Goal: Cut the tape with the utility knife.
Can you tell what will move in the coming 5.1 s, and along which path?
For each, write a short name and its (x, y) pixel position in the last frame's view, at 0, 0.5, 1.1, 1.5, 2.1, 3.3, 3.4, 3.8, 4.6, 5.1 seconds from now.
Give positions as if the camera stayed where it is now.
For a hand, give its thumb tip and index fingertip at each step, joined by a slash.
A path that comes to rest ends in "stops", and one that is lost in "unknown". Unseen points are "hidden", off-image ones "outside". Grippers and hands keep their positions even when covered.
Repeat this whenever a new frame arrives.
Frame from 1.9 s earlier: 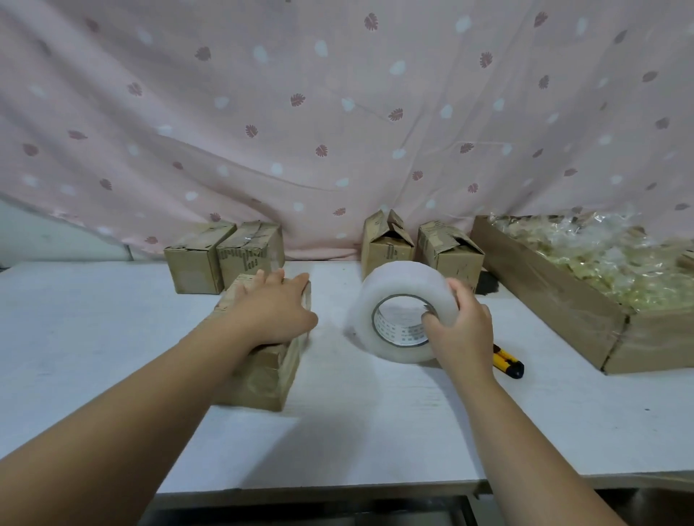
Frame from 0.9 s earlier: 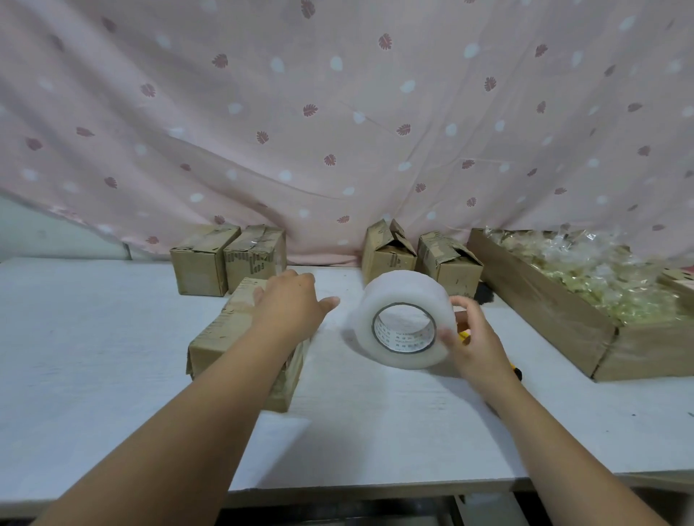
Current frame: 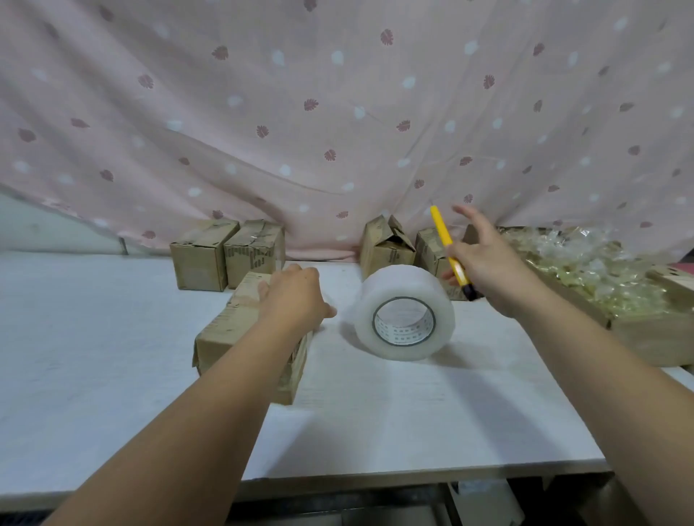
yellow utility knife: (453, 253) (386, 208) (386, 238) (374, 249) (372, 247) (405, 227) (419, 223) (477, 268) (449, 345) (449, 345)
left hand: (332, 305)/(312, 291) (332, 295)/(312, 292) (348, 290)/(309, 300) (347, 292)/(313, 295) (349, 288)/(313, 301) (351, 288)/(313, 302) (353, 289)/(314, 303) (352, 287)/(316, 298) (354, 288)/(317, 297) (346, 294)/(311, 294)
right hand: (448, 244)/(446, 207) (355, 219)/(365, 223) (357, 250)/(350, 261) (345, 264)/(342, 274) (344, 261)/(343, 273) (374, 229)/(371, 240) (387, 218)/(386, 221) (445, 267)/(449, 263) (465, 294)/(443, 281) (348, 314)/(356, 264)

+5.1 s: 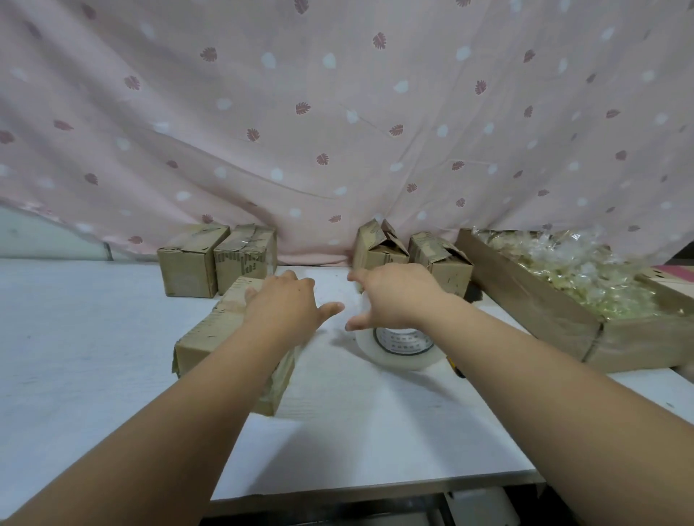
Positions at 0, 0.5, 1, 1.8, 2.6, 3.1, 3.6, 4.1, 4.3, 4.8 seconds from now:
small cardboard box: (237, 345) (227, 347) (215, 353) (199, 355) (200, 356) (202, 353) (206, 355) (203, 352) (210, 354) (216, 352)
roll of clear tape: (402, 334) (402, 317) (375, 320) (353, 323) (344, 327) (347, 327) (349, 330) (347, 335) (347, 337) (343, 342)
left hand: (340, 301)/(304, 300) (330, 308)/(297, 295) (315, 341)/(305, 280) (261, 289)/(270, 280) (242, 284)/(251, 302) (264, 295)/(253, 296) (273, 274)/(259, 264) (171, 317)/(174, 336) (174, 325)/(192, 340) (157, 349)/(176, 329)
right hand: (342, 321)/(350, 269) (358, 336)/(353, 329) (331, 343)/(330, 343) (327, 370)/(322, 372) (311, 384)/(305, 382) (305, 395)/(295, 390) (306, 380)/(301, 388) (324, 366)/(316, 350) (321, 364)/(317, 350) (311, 367)/(312, 348)

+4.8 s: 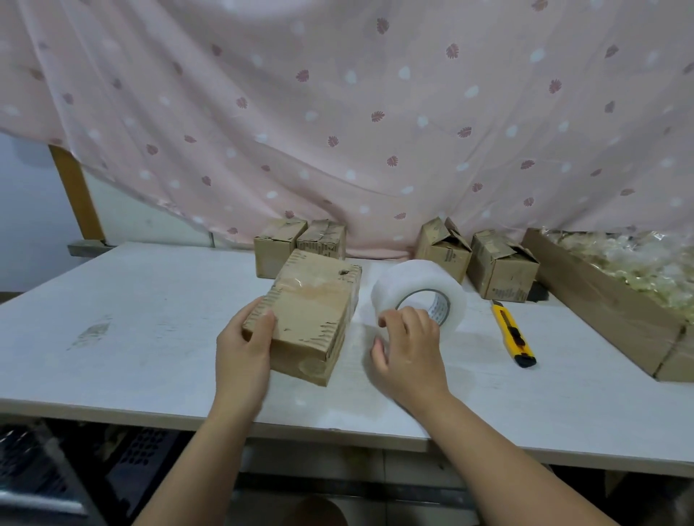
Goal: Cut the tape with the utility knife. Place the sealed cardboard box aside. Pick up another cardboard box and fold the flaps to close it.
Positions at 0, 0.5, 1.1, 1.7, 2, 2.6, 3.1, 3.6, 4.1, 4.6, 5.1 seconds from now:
small cardboard box: (306, 317) (299, 299) (304, 313) (312, 314) (318, 311) (318, 313) (334, 308) (391, 307) stops
roll of clear tape: (418, 304) (418, 304) (416, 306) (411, 316) (410, 317) (408, 337) (477, 314) (541, 317) (525, 292) (515, 282) (507, 257)
left hand: (266, 309)/(277, 296) (307, 306)/(291, 282) (326, 323)/(290, 277) (339, 345)/(305, 289) (337, 347)/(315, 290) (333, 347)/(315, 295) (348, 339)/(330, 290) (397, 311)/(394, 292) (416, 269)/(416, 275) (404, 273)/(410, 270) (404, 255)/(402, 262)
right hand: (379, 339)/(381, 323) (401, 335)/(409, 313) (423, 311)/(436, 327) (426, 313)/(421, 317) (418, 311)/(417, 303) (388, 323)/(399, 320) (464, 290)/(437, 283) (509, 292)/(511, 291) (481, 275)/(481, 267) (469, 272)/(461, 259) (464, 258)/(454, 246)

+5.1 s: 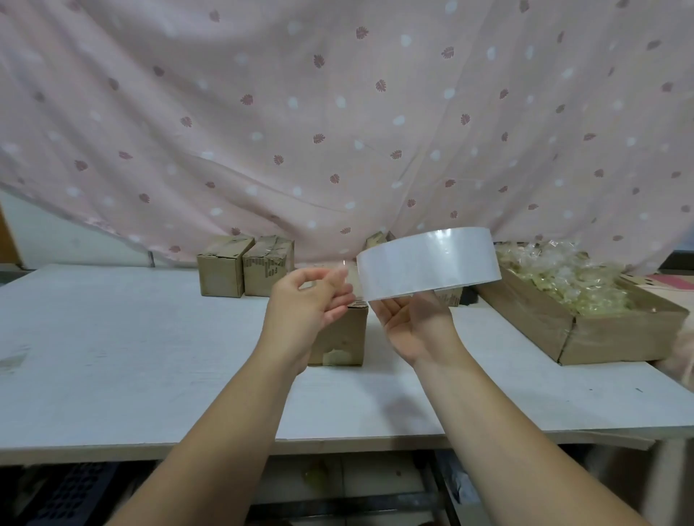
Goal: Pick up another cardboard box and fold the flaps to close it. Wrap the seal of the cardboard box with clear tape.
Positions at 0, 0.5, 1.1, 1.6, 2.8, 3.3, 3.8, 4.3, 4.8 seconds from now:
roll of clear tape: (428, 264) (420, 242) (434, 270) (418, 286) (403, 301) (403, 301) (403, 301) (400, 301) (394, 298)
left hand: (340, 264)/(339, 272) (316, 262)/(325, 266) (298, 253)/(298, 266) (290, 283)/(296, 284) (301, 314)/(305, 301) (296, 329)/(292, 318) (335, 292)/(306, 283) (362, 282)/(347, 292) (351, 300)/(336, 269)
right hand: (394, 266)/(385, 256) (405, 240)/(396, 250) (432, 265)/(433, 282) (416, 285)/(420, 297) (407, 302)/(433, 305) (408, 304)/(431, 309) (409, 303)/(430, 308) (407, 304)/(428, 307) (403, 305)/(413, 299)

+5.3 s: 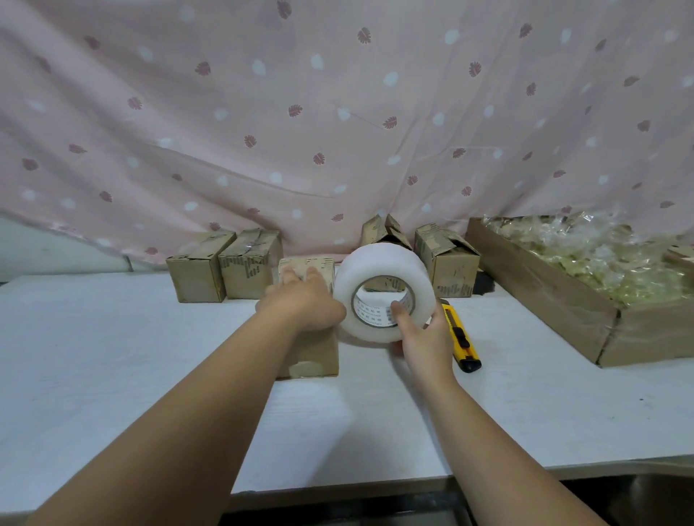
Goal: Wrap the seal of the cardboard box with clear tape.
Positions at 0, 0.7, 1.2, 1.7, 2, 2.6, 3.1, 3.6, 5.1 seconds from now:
small cardboard box: (308, 321) (325, 319) (318, 340) (321, 340) (325, 335) (324, 338) (326, 337) (329, 333) (340, 328)
roll of clear tape: (384, 294) (391, 272) (309, 262) (322, 258) (355, 253) (351, 253) (364, 252) (404, 280) (378, 245)
left hand: (335, 310)/(311, 271) (325, 294)/(316, 252) (304, 323)/(301, 290) (289, 313)/(304, 312) (291, 314)/(293, 278) (272, 288)/(290, 275) (280, 311)/(297, 291) (285, 308)/(302, 292) (293, 310)/(293, 290)
right hand: (394, 299)/(410, 287) (400, 274)/(415, 264) (324, 265)/(334, 253) (336, 254)/(339, 257) (373, 245)/(370, 240) (345, 271)/(347, 270) (367, 263)/(359, 273) (408, 286)/(410, 288) (375, 266)/(371, 254)

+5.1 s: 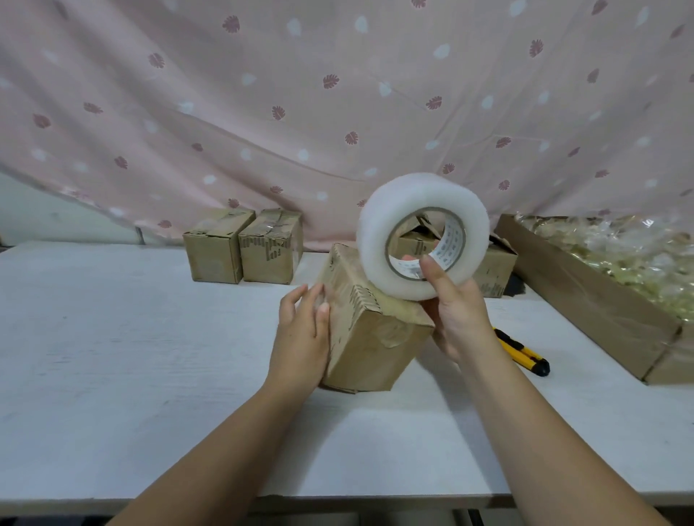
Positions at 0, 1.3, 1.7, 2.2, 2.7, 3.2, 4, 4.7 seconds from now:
small cardboard box: (369, 322) (357, 337) (359, 328) (358, 327) (353, 326) (362, 315) (399, 327) (388, 339)
roll of clear tape: (423, 236) (369, 236) (418, 236) (453, 295) (439, 312) (448, 279) (474, 270) (447, 269)
left hand: (321, 299)/(319, 278) (353, 306)/(348, 257) (361, 301)/(343, 249) (358, 302)/(342, 247) (353, 305)/(349, 273) (332, 300)/(353, 284) (344, 288)/(354, 270) (368, 292)/(381, 253)
right hand: (421, 259)/(412, 245) (377, 245)/(379, 239) (435, 237)/(440, 231) (466, 294)/(475, 273) (455, 309)/(474, 284) (463, 294)/(455, 281) (455, 294)/(460, 280) (438, 299)/(443, 288)

